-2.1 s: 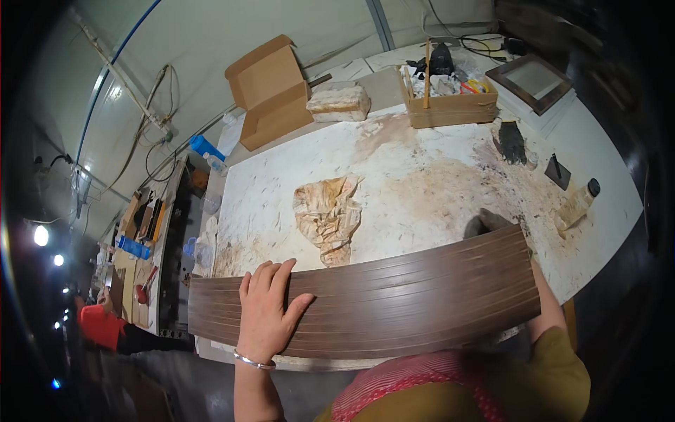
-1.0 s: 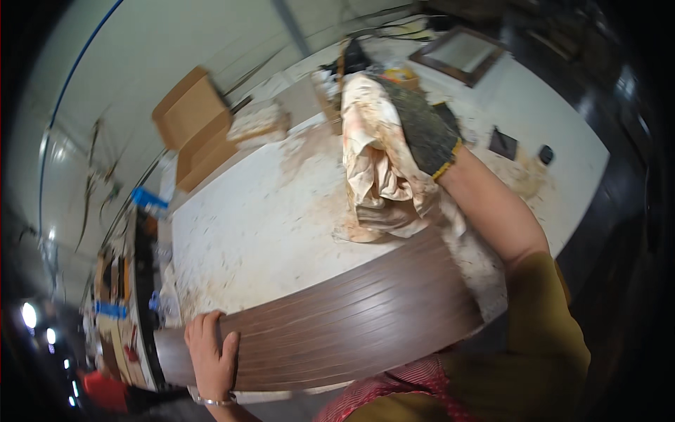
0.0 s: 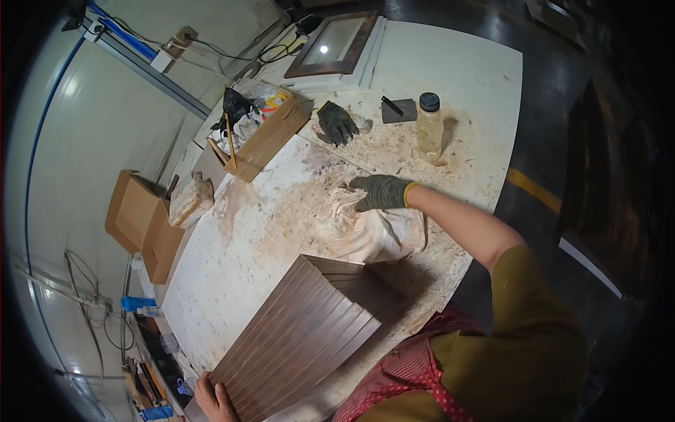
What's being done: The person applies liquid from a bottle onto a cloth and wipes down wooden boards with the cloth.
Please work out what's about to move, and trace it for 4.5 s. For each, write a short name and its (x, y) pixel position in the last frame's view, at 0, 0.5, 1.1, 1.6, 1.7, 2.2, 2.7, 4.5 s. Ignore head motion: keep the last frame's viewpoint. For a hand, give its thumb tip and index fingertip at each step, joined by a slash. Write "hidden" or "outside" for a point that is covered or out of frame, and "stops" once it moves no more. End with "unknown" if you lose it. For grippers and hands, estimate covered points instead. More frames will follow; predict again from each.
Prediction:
stack of dark brown wooden boards: (287, 340) (292, 340) (272, 370) (271, 386) (271, 386) (284, 375) (294, 349) (295, 355)
clear plastic bottle with black cap: (429, 128) (429, 128) (429, 128) (429, 128) (429, 128) (404, 146) (401, 194) (404, 145)
left hand: (220, 385)/(207, 375) (220, 383)/(208, 373) (195, 391)/(192, 383) (197, 395)/(193, 387) (197, 395)/(193, 387) (202, 393)/(198, 387) (210, 387)/(205, 382) (219, 379)/(209, 369)
right hand: (358, 205)/(355, 189) (364, 203)/(358, 187) (444, 191)/(437, 177) (426, 162)/(449, 122) (423, 157)/(447, 119) (417, 169)/(416, 140) (423, 189)/(402, 172) (416, 164)/(413, 139)

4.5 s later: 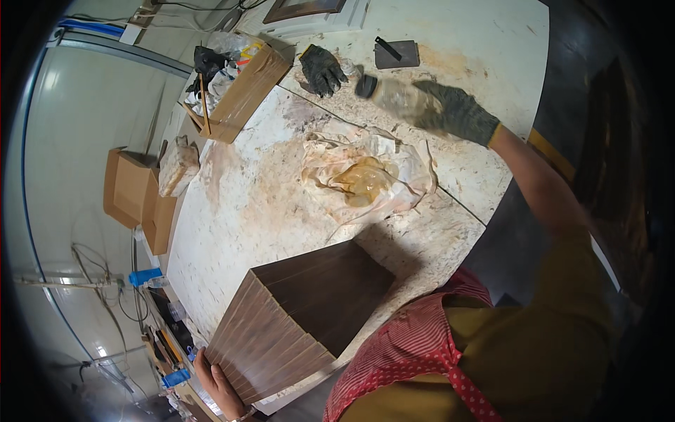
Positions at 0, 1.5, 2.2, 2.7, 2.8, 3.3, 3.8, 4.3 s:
stack of dark brown wooden boards: (283, 332) (270, 338) (255, 336) (241, 337) (253, 326) stops
stained white cloth: (366, 177) (361, 240) (323, 254) (310, 237) (384, 236) (377, 235) (375, 174) (370, 227)
clear plastic bottle with black cap: (401, 100) (432, 88) stops
right hand: (417, 122)/(415, 89) (357, 264)/(348, 244) (321, 271)/(313, 253) (327, 328)/(303, 291) (359, 292)/(342, 274) (361, 284)/(335, 258) (378, 218)/(369, 196) (361, 265)/(357, 261)

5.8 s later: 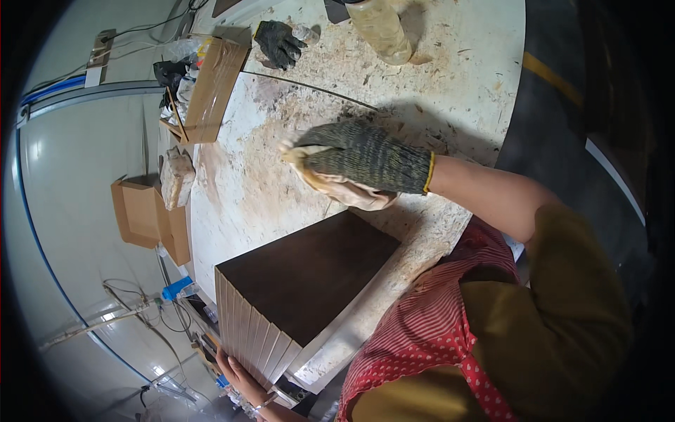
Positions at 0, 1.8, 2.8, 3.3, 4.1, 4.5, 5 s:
stack of dark brown wooden boards: (274, 322) (289, 331) (283, 320) (278, 320) (280, 348) (276, 352) (269, 353)
stained white cloth: (332, 181) (387, 178) (340, 188) (313, 208) (227, 336) (211, 313) (250, 335)
left hand: (227, 359)/(221, 348) (235, 371)/(231, 358) (242, 359)/(232, 351) (243, 353)/(232, 347) stops
right hand: (328, 167)/(308, 181) (400, 191)/(381, 213) (324, 223)/(320, 212) (323, 233)/(303, 217) (272, 355)/(250, 343) (262, 344)/(236, 324) (278, 339)/(232, 328)

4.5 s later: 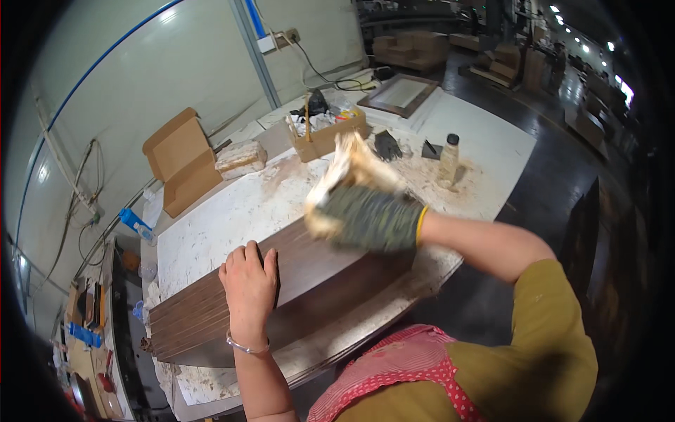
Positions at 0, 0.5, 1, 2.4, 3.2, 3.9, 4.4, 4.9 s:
stack of dark brown wooden boards: (290, 280) (286, 275) (278, 280) (274, 287) (277, 287) (273, 284) (272, 284) (279, 270)
stained white cloth: (348, 177) (398, 183) (407, 168) (381, 162) (350, 168) (354, 168) (347, 172) (378, 151)
right hand: (334, 234)/(323, 211) (377, 219)/(366, 186) (339, 206)/(332, 196) (326, 219)/(325, 211) (310, 229)/(304, 226) (318, 225)/(312, 220) (304, 231)/(299, 224) (364, 189)/(362, 183)

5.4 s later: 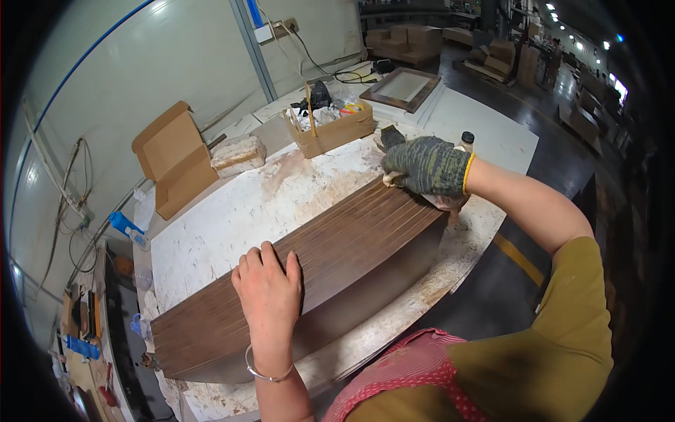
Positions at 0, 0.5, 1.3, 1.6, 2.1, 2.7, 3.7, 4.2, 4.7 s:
stack of dark brown wooden boards: (306, 280) (313, 292) (321, 295) (321, 297) (315, 290) (310, 286) (313, 286) (309, 284) (305, 283)
stained white cloth: (427, 190) (447, 169) (459, 178) (460, 181) (466, 167) (428, 163) (459, 179) (439, 197) (442, 220)
left hand: (290, 257)/(268, 251) (300, 275)/(274, 264) (308, 285)/(278, 270) (312, 287)/(279, 273) (305, 271)/(276, 263) (306, 274)/(274, 262) (303, 267)/(273, 259) unknown
right hand: (396, 184)/(394, 177) (384, 207)/(386, 196) (390, 215)/(391, 202) (392, 219)/(396, 207) (403, 198)/(391, 183) (383, 224)/(375, 209) (403, 210)/(390, 198) (412, 252)/(395, 238) (425, 244)/(408, 219)

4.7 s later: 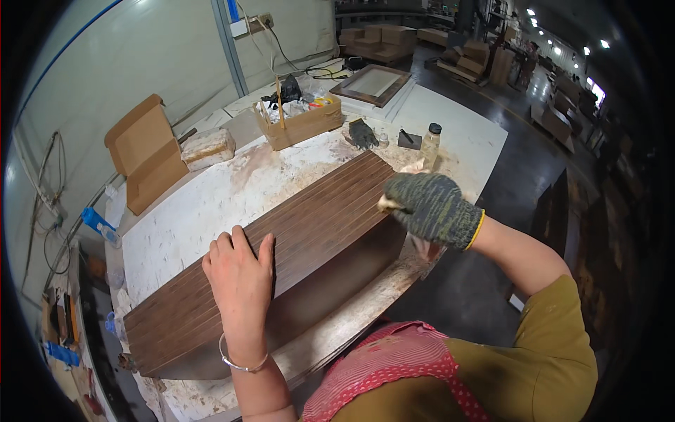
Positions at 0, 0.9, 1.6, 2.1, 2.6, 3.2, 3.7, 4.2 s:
stack of dark brown wooden boards: (276, 264) (278, 260) (287, 251) (290, 239) (298, 244) (300, 251) (303, 250) (300, 243)
stained white cloth: (413, 200) (411, 216) (439, 189) (406, 172) (384, 190) stops
clear plastic bottle with black cap: (429, 147) (429, 147) (429, 147) (429, 147) (429, 147) (429, 147) (410, 160) (404, 176)
left hand: (267, 239)/(240, 235) (266, 239)/(240, 237) (264, 235)/(239, 229) (260, 240)/(234, 229) (244, 249)/(220, 238) (233, 252)/(213, 242) (239, 251)/(220, 241) (237, 242)/(219, 236)
right hand: (396, 225)/(379, 201) (399, 227)/(388, 202) (394, 150)/(392, 143) (390, 156)/(383, 152) (400, 180)/(402, 164) (426, 178)/(445, 158) (418, 181)/(415, 166) (412, 187)/(402, 180)

